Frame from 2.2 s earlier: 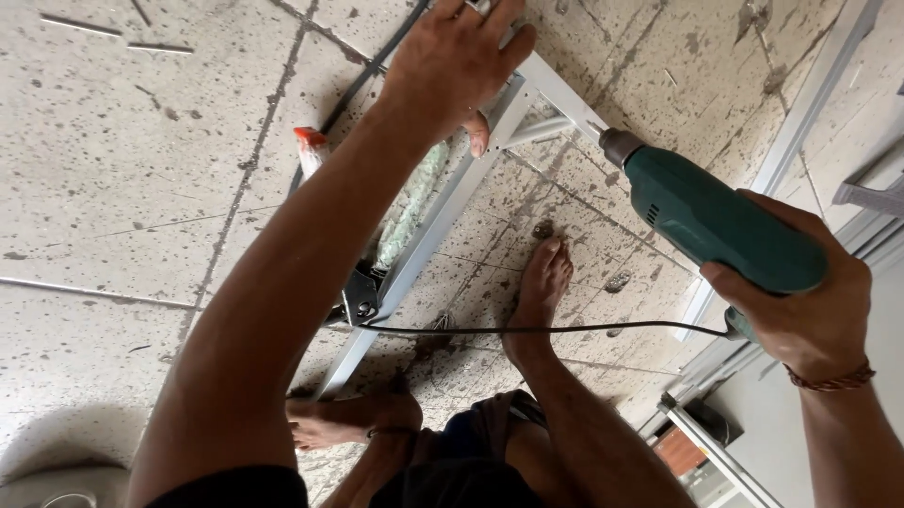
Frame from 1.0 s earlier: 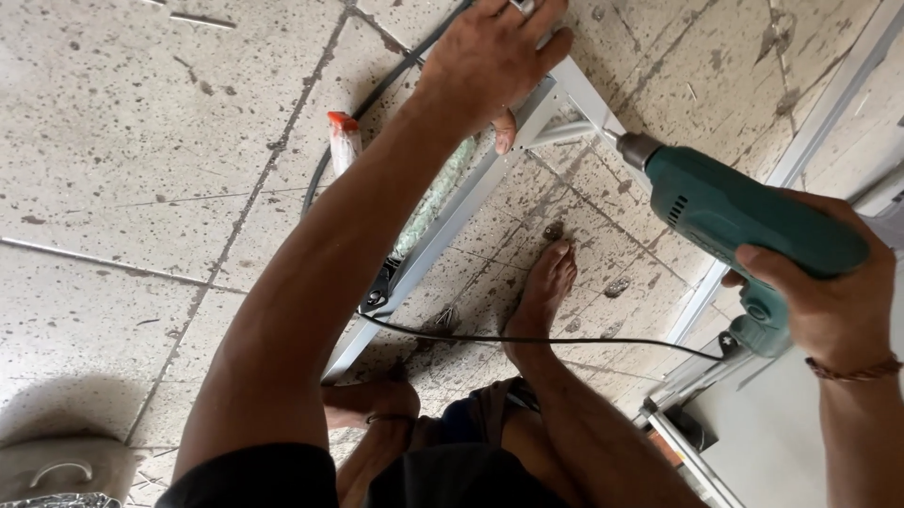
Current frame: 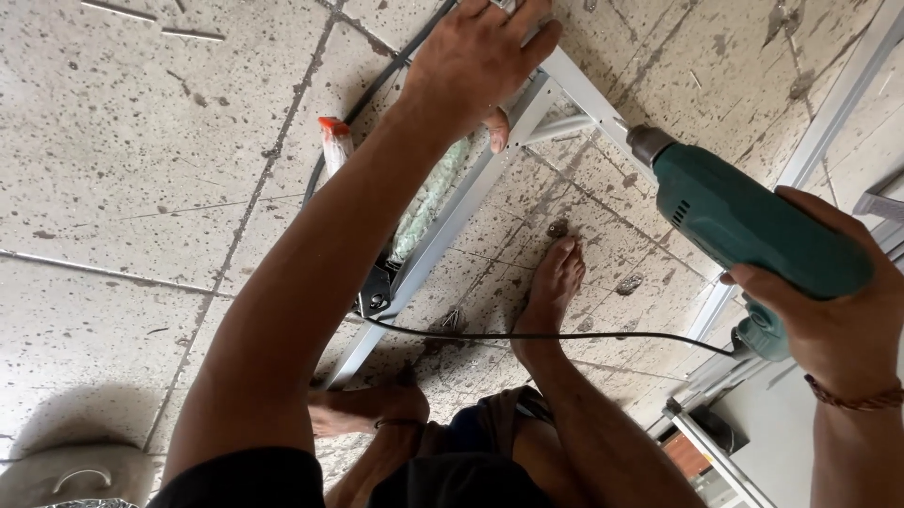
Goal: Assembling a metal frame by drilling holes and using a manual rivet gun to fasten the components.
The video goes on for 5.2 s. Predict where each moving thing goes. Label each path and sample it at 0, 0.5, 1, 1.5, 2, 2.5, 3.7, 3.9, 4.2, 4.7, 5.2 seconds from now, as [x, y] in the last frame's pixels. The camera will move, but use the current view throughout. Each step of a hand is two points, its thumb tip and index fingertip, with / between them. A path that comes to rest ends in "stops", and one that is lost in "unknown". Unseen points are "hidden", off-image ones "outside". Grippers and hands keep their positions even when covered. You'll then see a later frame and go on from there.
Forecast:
teal electric drill: [754, 229] [728, 228] [735, 226] [723, 224] [730, 219] [749, 219] outside outside outside outside outside
hand rivet gun: [412, 226] [412, 226] [412, 226] [412, 226] [412, 226] [412, 226] [412, 226] [412, 226] [328, 236] [437, 270] [619, 253]
right hand: [745, 275]/[792, 193] [713, 287]/[762, 208] [723, 283]/[776, 205] [714, 278]/[763, 203] [728, 273]/[763, 192] [743, 257]/[773, 174] outside [385, 310]/[317, 316] [385, 251]/[282, 281] [427, 340]/[384, 318] [620, 327]/[645, 284]

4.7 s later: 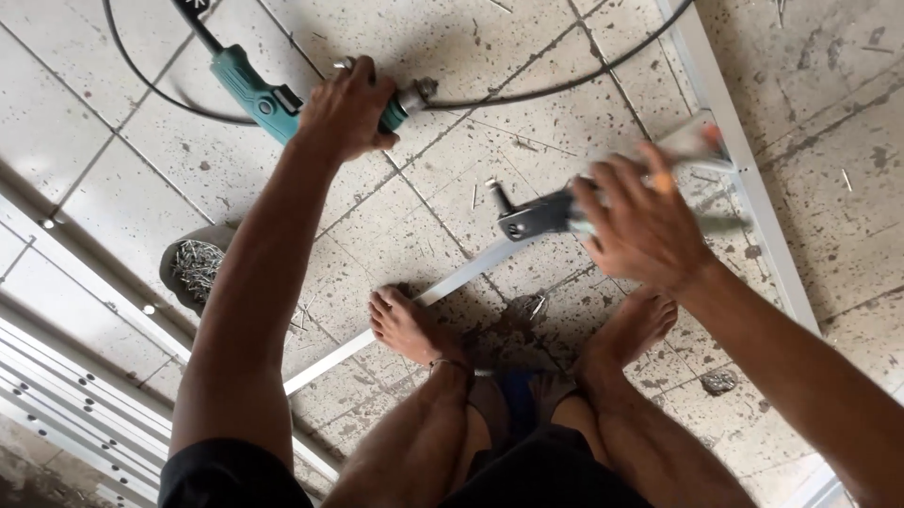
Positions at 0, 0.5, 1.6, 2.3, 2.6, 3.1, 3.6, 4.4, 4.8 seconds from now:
hand rivet gun: [593, 200] [732, 267] [692, 209] [733, 209] [738, 230] [741, 215] [761, 223] [740, 226] [793, 239]
left hand: [390, 136]/[391, 83] [596, 131]/[621, 84] [661, 148]/[708, 78] [732, 148]/[708, 98] [777, 136]/[753, 174] [775, 107]/[764, 161] [792, 121]/[779, 175] [773, 112]/[760, 161] [776, 113]/[791, 186]
right hand: [587, 214]/[583, 172] [715, 290]/[748, 264] [691, 224]/[718, 192] [697, 221]/[706, 218] [709, 229]/[713, 239] [710, 262]/[706, 267] [714, 264]/[718, 267] [699, 266]/[708, 270] [731, 319]/[733, 286]

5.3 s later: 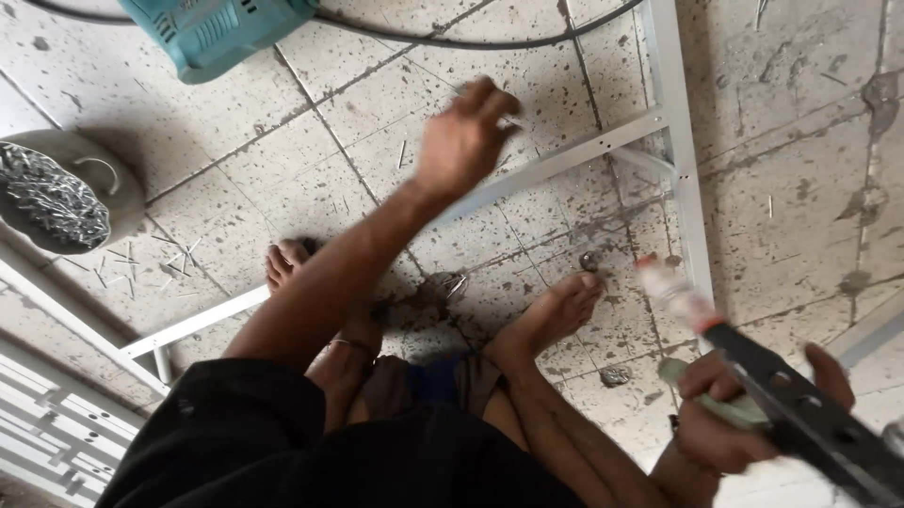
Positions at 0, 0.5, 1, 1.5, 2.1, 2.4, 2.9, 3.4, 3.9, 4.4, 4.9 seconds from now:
hand rivet gun: [763, 378] [712, 278] [664, 284] [634, 282] [637, 274] [653, 276] [693, 274] [719, 241] [694, 278] [662, 236] [652, 224]
silver blind rivet: hidden hidden hidden hidden hidden [562, 142] [748, 160] [737, 160] [712, 168] [634, 137] hidden
left hand: [518, 123]/[520, 112] [490, 107]/[489, 91] [511, 112]/[510, 98] [517, 109]/[508, 84] [504, 99]/[504, 92] [567, 111]/[559, 101] [722, 137]/[706, 131] [835, 201]/[751, 131] [727, 134]/[721, 112] [704, 214]/[665, 210] [680, 130]/[680, 160]
right hand: [764, 453]/[806, 366] [738, 288]/[702, 262] [660, 292]/[634, 266] [626, 285]/[608, 261] [629, 270]/[609, 259] [645, 268]/[629, 254] [699, 263]/[660, 248] [676, 291]/[672, 270] [658, 284]/[663, 262] [625, 242]/[626, 233] [636, 253]/[637, 230]

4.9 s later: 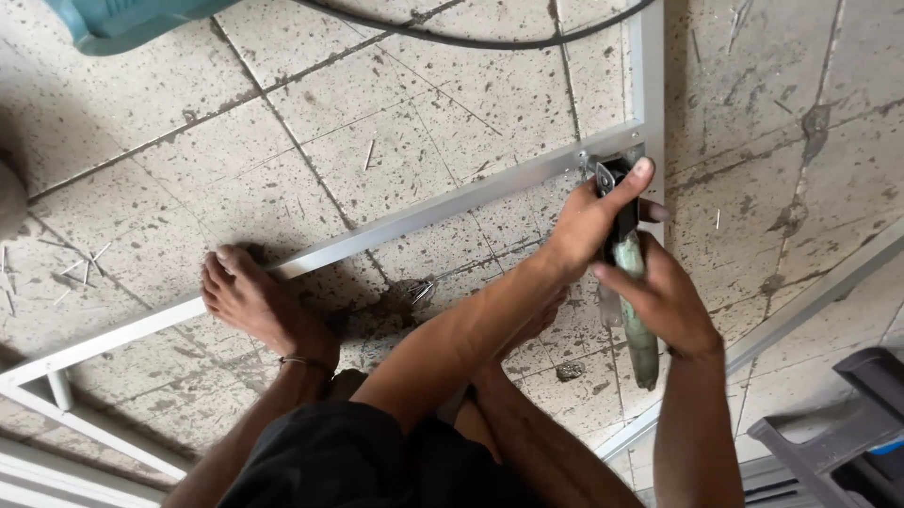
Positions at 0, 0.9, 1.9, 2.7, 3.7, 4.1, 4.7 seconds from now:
hand rivet gun: [624, 247] [626, 248] [615, 243] [628, 241] [633, 240] [635, 241] [670, 263]
left hand: [661, 159]/[652, 183] [673, 156]/[654, 191] [660, 154]/[644, 189] [670, 145]/[657, 175] [677, 149]/[657, 176] [678, 154]/[663, 184] [689, 215]/[677, 228]
right hand: [607, 274]/[606, 248] [588, 287]/[590, 295] [578, 270]/[583, 283] [589, 279]/[591, 301] [604, 287]/[597, 306] [595, 271]/[593, 288] [629, 320]/[650, 267]

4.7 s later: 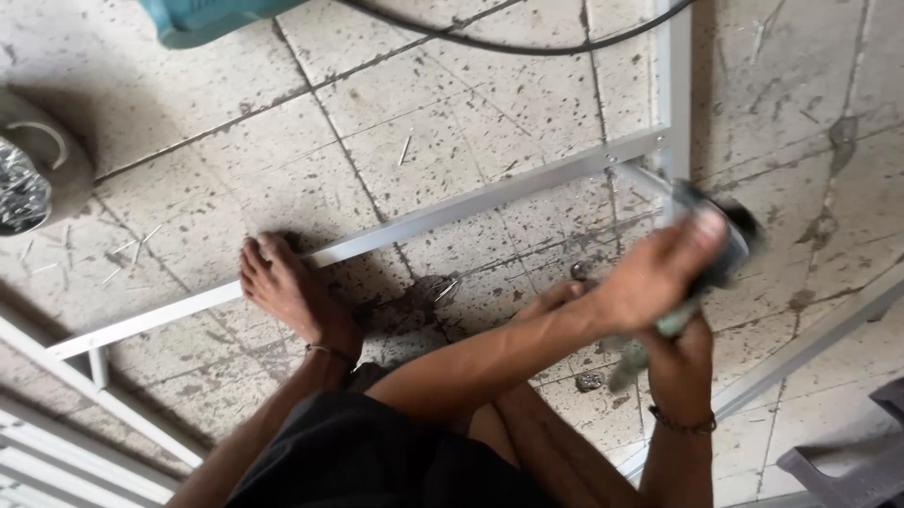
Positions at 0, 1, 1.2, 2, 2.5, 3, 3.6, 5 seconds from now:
hand rivet gun: [685, 282] [613, 292] [639, 288] [589, 292] [660, 292] [695, 291] [670, 278] [638, 259]
grey pot of rivets: [37, 164] outside [119, 191] [403, 135] stops
silver blind rivet: hidden hidden hidden hidden [510, 154] [691, 210] [641, 197] [601, 169]
left hand: [704, 233]/[692, 249] outside [97, 250]/[27, 212] [453, 126]/[445, 129] [527, 150]/[537, 150] [669, 196]/[655, 206] [643, 190]/[642, 188] [694, 193]/[655, 202]
right hand: [643, 337]/[665, 287] [577, 309]/[577, 292] [598, 301]/[596, 282] [586, 315]/[578, 298] [654, 290]/[625, 274] [713, 289]/[656, 277] [642, 283]/[643, 257] [613, 273]/[612, 266]

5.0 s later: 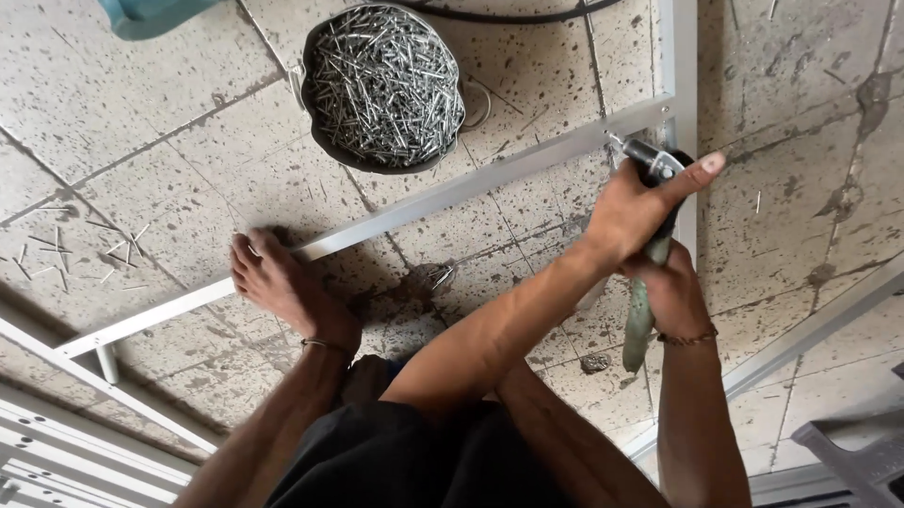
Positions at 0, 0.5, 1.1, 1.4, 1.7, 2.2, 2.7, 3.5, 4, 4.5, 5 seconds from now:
hand rivet gun: [653, 243] [656, 240] [660, 230] [656, 230] [659, 236] [647, 233] [666, 251] [635, 241] [664, 252] [639, 246] [687, 259]
left hand: [726, 169]/[676, 177] [698, 158]/[668, 180] [655, 145]/[663, 170] [628, 143]/[669, 171] [698, 148]/[682, 181] [677, 143]/[662, 179] [689, 165]/[660, 199] [668, 140]/[658, 178] [672, 170]/[663, 179] [686, 149]/[670, 174] [670, 153]/[689, 188]
right hand: [623, 256]/[622, 248] [618, 256]/[618, 247] [636, 244]/[648, 253] [655, 274]/[670, 210] [629, 259]/[642, 212] [624, 289]/[629, 302] [669, 323]/[673, 285] [605, 298]/[609, 297] [651, 324]/[659, 326] [612, 297]/[602, 290] [652, 337]/[646, 303]

